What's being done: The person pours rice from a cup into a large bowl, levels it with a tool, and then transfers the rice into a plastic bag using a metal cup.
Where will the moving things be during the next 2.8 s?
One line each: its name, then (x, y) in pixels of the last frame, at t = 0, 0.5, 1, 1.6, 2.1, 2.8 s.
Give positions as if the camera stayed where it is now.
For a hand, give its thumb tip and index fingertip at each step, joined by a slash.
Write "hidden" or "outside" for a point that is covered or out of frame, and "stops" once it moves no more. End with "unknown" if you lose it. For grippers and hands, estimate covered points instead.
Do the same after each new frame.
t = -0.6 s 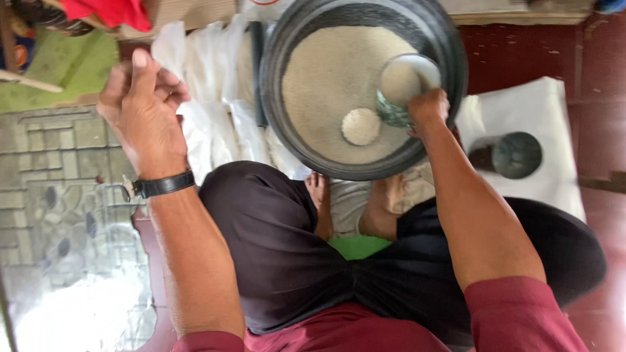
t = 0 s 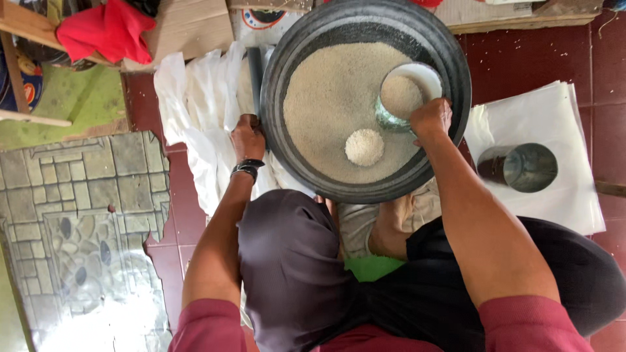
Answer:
gray leveling pipe: (256, 95) (250, 96) (283, 80) (361, 121) (371, 123) (356, 146)
left hand: (254, 126)/(254, 120) (255, 117)/(251, 113) (252, 124)/(256, 101) (330, 125)/(334, 107) (344, 122)/(355, 107) (329, 148)/(331, 134)
right hand: (419, 116)/(434, 114) (419, 112)/(427, 110) (441, 79)/(451, 81) (387, 145)/(395, 129) (398, 150)/(400, 135) (390, 165)/(392, 160)

